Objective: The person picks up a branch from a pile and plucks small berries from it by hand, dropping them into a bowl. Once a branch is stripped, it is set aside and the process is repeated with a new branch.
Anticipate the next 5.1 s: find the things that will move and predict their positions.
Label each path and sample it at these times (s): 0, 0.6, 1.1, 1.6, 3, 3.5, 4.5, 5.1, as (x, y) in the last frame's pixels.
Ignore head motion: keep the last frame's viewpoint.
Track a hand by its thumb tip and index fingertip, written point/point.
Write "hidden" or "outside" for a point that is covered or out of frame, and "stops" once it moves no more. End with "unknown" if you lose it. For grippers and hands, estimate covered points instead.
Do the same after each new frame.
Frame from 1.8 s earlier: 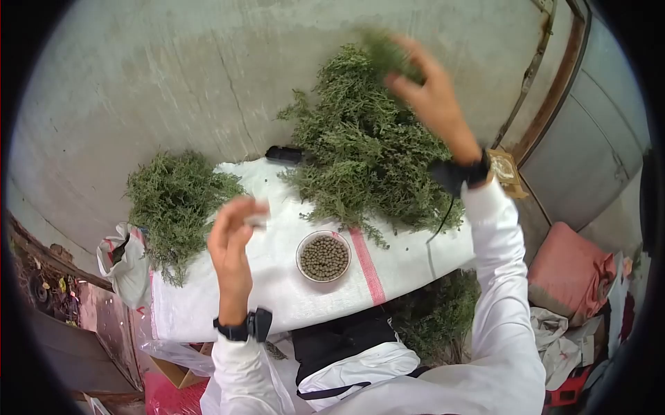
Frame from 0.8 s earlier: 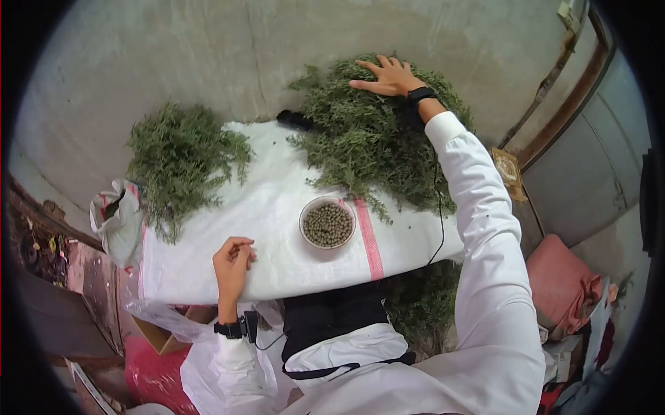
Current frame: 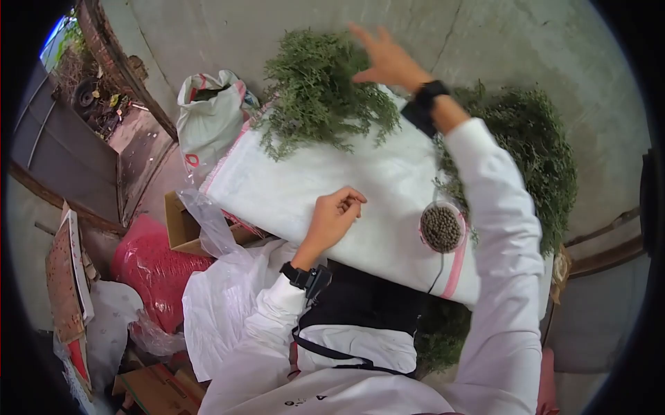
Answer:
small cypress sprig bunch with berries: hidden (400, 108) (417, 132) (434, 83) (412, 78) (457, 119) (496, 164) (421, 216)
smaller heap of light green cypress branches: (320, 91) (334, 94) (334, 101) (343, 100) (358, 103) (372, 110) (373, 122) (366, 128)
left hand: (356, 206)/(362, 205) (353, 203)/(359, 199) (354, 202)/(358, 198) (350, 195)/(347, 177) (345, 108)/(319, 90) (388, 134)/(375, 132) (394, 158)/(378, 138) (427, 204)/(432, 193)
right hand: (355, 76)/(352, 28) (407, 116)/(398, 107) (434, 143)/(429, 129) (439, 83)/(444, 72) (407, 82)/(405, 72) (454, 100)/(450, 106) (505, 155)/(493, 155) (432, 208)/(436, 185)

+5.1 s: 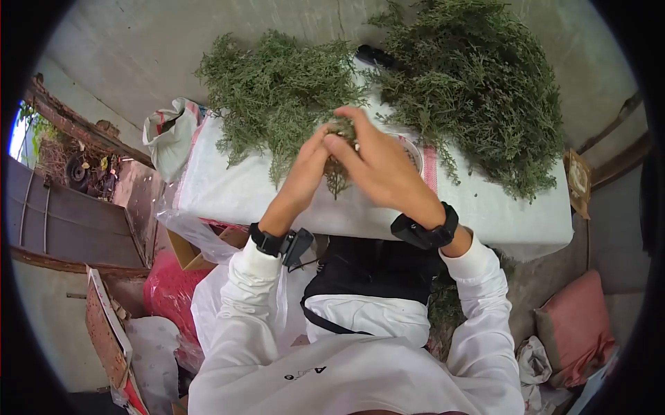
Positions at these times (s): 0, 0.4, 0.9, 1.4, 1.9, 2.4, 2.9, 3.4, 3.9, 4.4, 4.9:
small cypress sprig bunch with berries: (338, 156) (311, 153) (325, 155) (319, 158) (313, 147) (286, 153) (325, 183) (323, 196) (331, 203) (354, 112) (358, 110)
white and pink bowl of berries: (412, 156) (412, 156) (412, 156) (412, 156) (412, 156) (412, 156) (412, 156) (412, 156) (412, 156) (388, 163) (389, 162)
smaller heap of light green cypress branches: (279, 95) (279, 95) (258, 98) (275, 107) stops
left hand: (340, 140)/(350, 128) (300, 128)/(317, 125) (316, 145)/(327, 135) (314, 147)/(323, 140) (309, 136)/(316, 139) (308, 143)/(305, 135) (330, 163)/(331, 156) (332, 175)/(332, 170) (333, 174)/(331, 171) (378, 78)/(381, 74) (371, 76)/(373, 80)
right hand: (336, 142)/(341, 116) (331, 74)/(348, 39) (273, 77)/(302, 52) (313, 91)/(344, 79) (335, 134)/(338, 113) (383, 131)/(383, 133) (348, 200)/(348, 192) (363, 191)/(361, 185) (397, 164)/(392, 151) (390, 163)/(385, 155) (401, 122)/(408, 126)

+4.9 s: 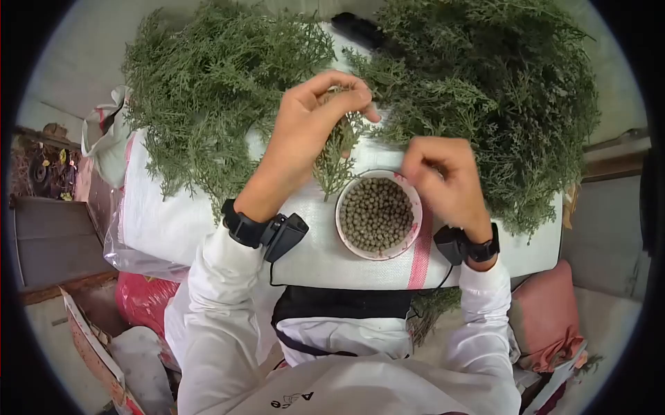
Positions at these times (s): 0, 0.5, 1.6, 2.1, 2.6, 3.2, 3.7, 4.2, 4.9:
small cypress sprig bunch with berries: (338, 145) (333, 155) (357, 169) (374, 172) (359, 172) (357, 175) (357, 179) (358, 172) (358, 170)
left hand: (366, 87)/(369, 90) (359, 91)/(366, 90) (383, 116)/(386, 104) (397, 131)/(402, 119) (386, 135)/(385, 125) (387, 141)/(388, 129) (390, 139)/(390, 129) (390, 140)/(388, 131) (383, 137)/(382, 127)
right hand: (408, 174)/(416, 177) (454, 133)/(438, 154) (425, 134)/(412, 111) (419, 133)/(420, 112) (403, 145)/(407, 124) (402, 143)/(406, 123) (402, 145)/(412, 129) (401, 148)/(407, 129) (399, 147)/(406, 137)

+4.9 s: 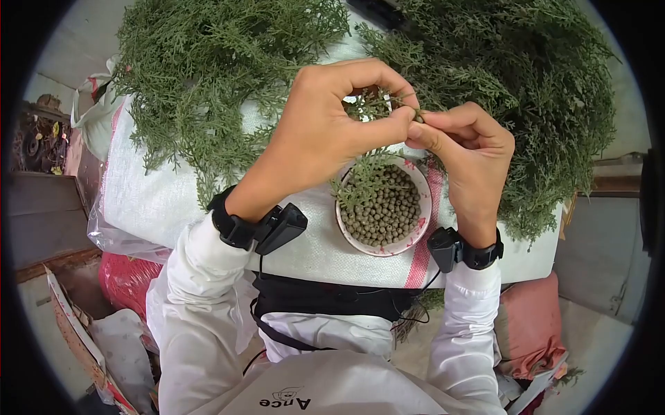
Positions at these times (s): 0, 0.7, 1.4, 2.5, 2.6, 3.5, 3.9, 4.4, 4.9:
small cypress sprig bunch with berries: (369, 150) (369, 153) (367, 155) (322, 137) (323, 139) (387, 137) (385, 138) (363, 120) (378, 104)
left hand: (403, 115)/(403, 104) (408, 116)/(405, 108) (409, 113)/(406, 112) (385, 83)/(370, 58) (386, 76)/(372, 56) (395, 157)/(412, 107) (396, 153)/(408, 108) (386, 131)/(398, 107) (405, 110)/(412, 71)
right hand: (418, 129)/(427, 119) (421, 126)/(425, 108) (424, 124)/(424, 106) (385, 211)/(381, 199) (382, 210)/(379, 199) (430, 130)/(423, 105) (414, 136)/(413, 123) (437, 116)/(431, 98) (420, 126)/(421, 104)

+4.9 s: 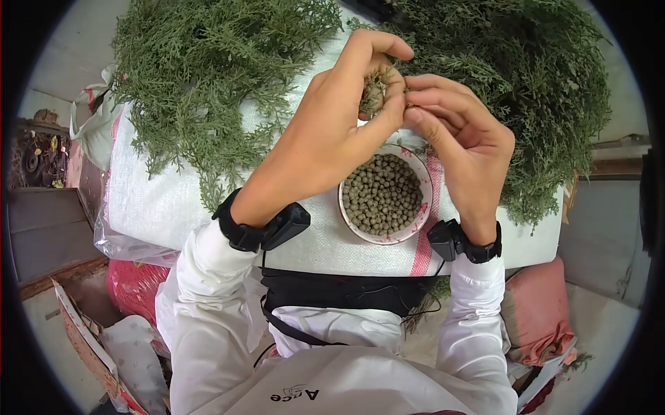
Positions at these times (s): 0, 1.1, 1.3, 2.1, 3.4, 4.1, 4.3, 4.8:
small cypress sprig bunch with berries: (373, 95) (388, 151) (394, 158) (333, 131) (359, 141) (359, 151) stops
left hand: (399, 100)/(404, 62) (400, 150)/(407, 96) (399, 146)/(391, 115) (370, 80)/(368, 82) (391, 98)/(394, 101) (390, 105)/(387, 102) (395, 113)/(390, 112) (391, 115)/(381, 113)
right hand: (416, 115)/(415, 93) (416, 123)/(417, 105) (426, 118)/(420, 96) (438, 99)/(423, 91) (441, 99)/(426, 79) (427, 108)/(415, 93) stops

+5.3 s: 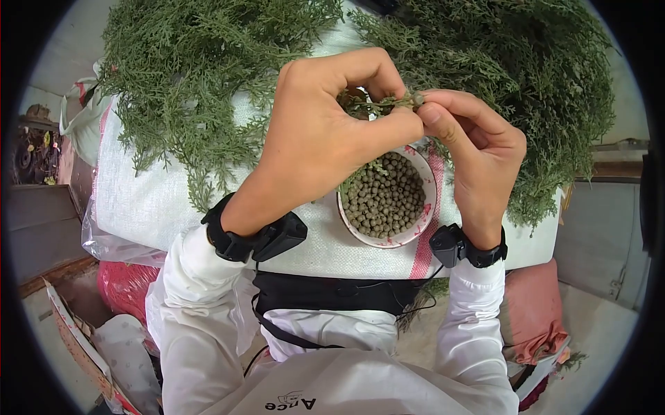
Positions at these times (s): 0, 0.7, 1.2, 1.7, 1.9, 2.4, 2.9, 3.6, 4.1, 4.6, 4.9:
left hand: (391, 113)/(384, 108) (414, 104)/(405, 100) (417, 108)/(407, 102) (414, 107)/(404, 103) (413, 105)/(403, 102) (404, 97)/(397, 95) (409, 98)/(401, 90) (406, 98)/(402, 94) stops
right hand: (429, 112)/(427, 94) (437, 106)/(439, 79) (433, 114)/(430, 92) (431, 116)/(426, 94) (428, 113)/(422, 92) (436, 104)/(424, 84) unknown

